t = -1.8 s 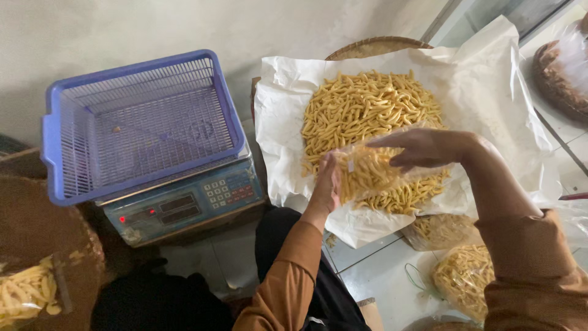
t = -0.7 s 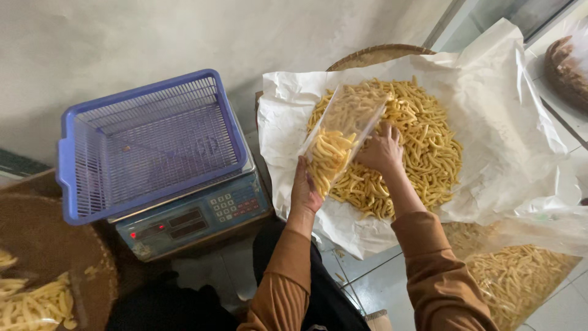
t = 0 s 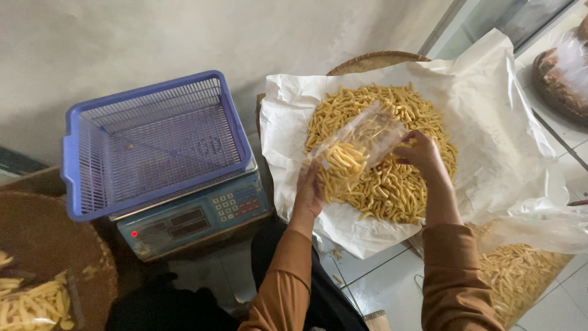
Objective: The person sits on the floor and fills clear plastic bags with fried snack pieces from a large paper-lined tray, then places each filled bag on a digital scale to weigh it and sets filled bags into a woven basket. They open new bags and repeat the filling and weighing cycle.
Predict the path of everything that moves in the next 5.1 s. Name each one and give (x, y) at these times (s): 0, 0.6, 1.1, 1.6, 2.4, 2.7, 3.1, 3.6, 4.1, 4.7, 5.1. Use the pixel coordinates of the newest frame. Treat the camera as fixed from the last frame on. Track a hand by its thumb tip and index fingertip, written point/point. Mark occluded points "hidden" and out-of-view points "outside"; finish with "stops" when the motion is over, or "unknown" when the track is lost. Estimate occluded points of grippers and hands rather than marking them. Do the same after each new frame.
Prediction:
handful of fried snack sticks: (405, 147) (417, 122) (408, 122) hidden hidden hidden hidden hidden hidden hidden hidden
handful of fried snack sticks: hidden hidden hidden hidden hidden hidden (438, 110) (418, 114) (413, 116) (410, 116) (396, 108)
left hand: (316, 159)/(317, 151) (324, 160)/(329, 152) (325, 156)/(333, 154) (333, 159)/(335, 155) (318, 158)/(327, 152) (323, 158)/(329, 151) (332, 160)/(331, 156) (331, 160)/(329, 158) (330, 158)/(336, 154) stops
right hand: (388, 142)/(395, 135) (412, 134)/(413, 114) (408, 134)/(405, 117) (387, 131)/(377, 119) (353, 167)/(372, 134) (363, 158)/(374, 134) (433, 106)/(444, 93) (407, 125)/(414, 106) (403, 133)/(408, 113) (402, 132)/(402, 112) (411, 108)/(404, 98)

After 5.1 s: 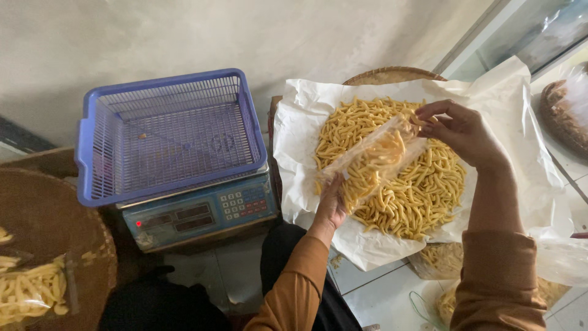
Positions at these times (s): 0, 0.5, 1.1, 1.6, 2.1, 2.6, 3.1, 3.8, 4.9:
clear plastic snack bag: (370, 164) (376, 170) (379, 164) (371, 158) (374, 158) (374, 160) (372, 167) (374, 161) (238, 113)
handful of fried snack sticks: hidden hidden hidden hidden (438, 145) (452, 111) (420, 136) (416, 122) hidden
left hand: (340, 166)/(345, 162) (350, 170)/(343, 165) (344, 170)/(351, 160) (332, 164)/(337, 159) (334, 166)/(340, 161) (339, 167)/(341, 161) (342, 169)/(345, 163) (336, 167)/(353, 160) (260, 226)/(279, 232)
right hand: (426, 125)/(420, 115) (408, 160)/(397, 140) (452, 120)/(455, 108) (356, 194)/(371, 167) (433, 141)/(437, 131) (462, 114)/(467, 104) (428, 149)/(422, 142) (421, 128)/(425, 114) (260, 62)/(261, 56)

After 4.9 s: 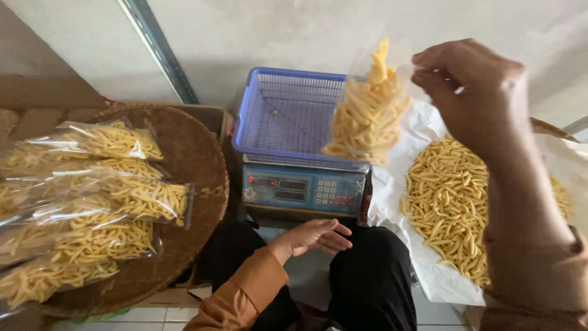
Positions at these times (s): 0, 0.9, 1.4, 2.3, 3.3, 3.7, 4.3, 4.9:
clear plastic snack bag: (369, 112) (333, 144) (333, 144) (339, 137) (158, 125) (132, 145) (148, 164) (148, 164)
left hand: (333, 220)/(346, 234) (356, 213)/(356, 213) (360, 219)/(358, 218) (322, 153)/(340, 141) (131, 114)/(124, 124) (132, 152)/(123, 155) (254, 161)/(249, 157) (398, 321)/(399, 314)
right hand: (421, 73)/(425, 68) (373, 165)/(358, 151) (422, 207)/(436, 193) (414, 189)/(414, 186) (407, 190)/(405, 188) (402, 191)/(401, 187) (446, 230)/(451, 228) (456, 306)/(460, 301)

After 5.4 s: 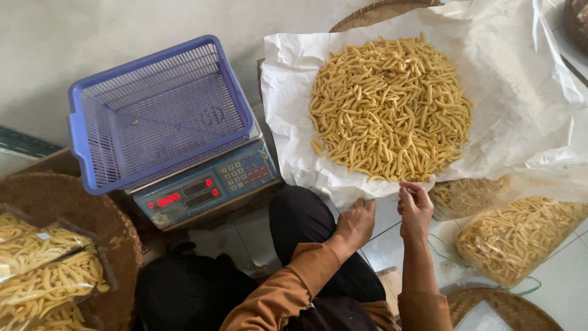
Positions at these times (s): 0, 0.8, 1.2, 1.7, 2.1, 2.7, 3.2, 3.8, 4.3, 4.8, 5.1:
clear plastic snack bag: hidden hidden hidden (378, 204) (407, 148) (367, 147) (389, 155) (420, 183) (404, 195) (385, 167) (359, 141)
left hand: (370, 216)/(369, 205) (382, 207)/(381, 202) (384, 202)/(382, 203) (404, 224)/(391, 219) (355, 163)/(346, 167) (361, 171)/(352, 177) (396, 202)/(387, 203) (400, 241)/(388, 244) (377, 167)/(360, 139) (348, 133)/(343, 118) (301, 125)/(305, 117)
right hand: (402, 185)/(402, 182) (415, 187)/(415, 186) (413, 185)/(412, 183) (468, 200)/(472, 196) (453, 197)/(458, 192) (360, 187)/(375, 171) (415, 198)/(418, 204) (427, 184)/(432, 163) (373, 174)/(370, 160) (351, 158)/(344, 144) (400, 155)/(391, 143)

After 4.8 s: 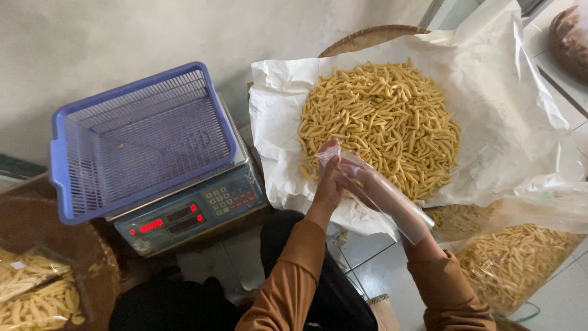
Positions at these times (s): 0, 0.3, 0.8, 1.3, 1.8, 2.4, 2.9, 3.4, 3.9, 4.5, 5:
clear plastic snack bag: (375, 191) (349, 164) (337, 151) (340, 145) (344, 143) (347, 145) (345, 140) (344, 143) (334, 137) (340, 140) (354, 143)
handful of fried snack sticks: hidden hidden hidden (429, 127) (427, 115) (420, 117) (390, 120) (361, 131) hidden hidden hidden
left hand: (337, 156)/(334, 140) (291, 147)/(296, 138) (276, 151)/(295, 144) (279, 149)/(296, 143) (281, 147)/(297, 139) (285, 144)/(308, 136) (281, 149)/(308, 139) (289, 147)/(318, 139) (278, 153)/(308, 139) (283, 150)/(311, 139) (291, 146)/(309, 141)
right hand: (340, 182)/(333, 168) (389, 179)/(380, 168) (419, 115)/(452, 108) (415, 118)/(430, 118) (428, 108)/(440, 98) (412, 112)/(416, 102) (389, 122)/(400, 104) (366, 134)/(361, 118) (418, 120)/(441, 112) (369, 155)/(392, 128) (463, 110)/(472, 105)

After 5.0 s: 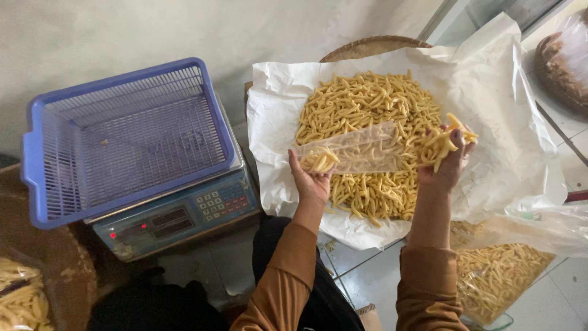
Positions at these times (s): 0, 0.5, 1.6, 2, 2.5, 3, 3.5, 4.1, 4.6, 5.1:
clear plastic snack bag: (349, 151) (349, 151) (328, 140) (345, 142) (346, 141) (350, 144) (352, 144) (378, 149) (371, 152) (373, 158)
handful of fried snack sticks: (443, 141) (426, 124) hidden hidden hidden hidden hidden hidden hidden hidden
handful of fried snack sticks: hidden hidden hidden hidden (389, 167) (457, 102) (388, 124) hidden hidden hidden
left hand: (286, 150)/(304, 146) (289, 152)/(305, 148) (275, 157)/(309, 140) (285, 153)/(314, 142) (284, 152)/(312, 142) (290, 149)/(314, 141) (289, 150)/(314, 142) (321, 143)/(340, 144) (326, 147)/(341, 142) (343, 153)/(349, 145)
right hand: (461, 127)/(468, 123) (399, 121)/(443, 111) (402, 143)/(407, 136) (351, 203)/(369, 164) (380, 159)/(387, 150) (460, 98)/(482, 93) (397, 124)/(402, 113) (415, 116)/(400, 107) (411, 147)/(393, 122) (403, 145)/(389, 126)

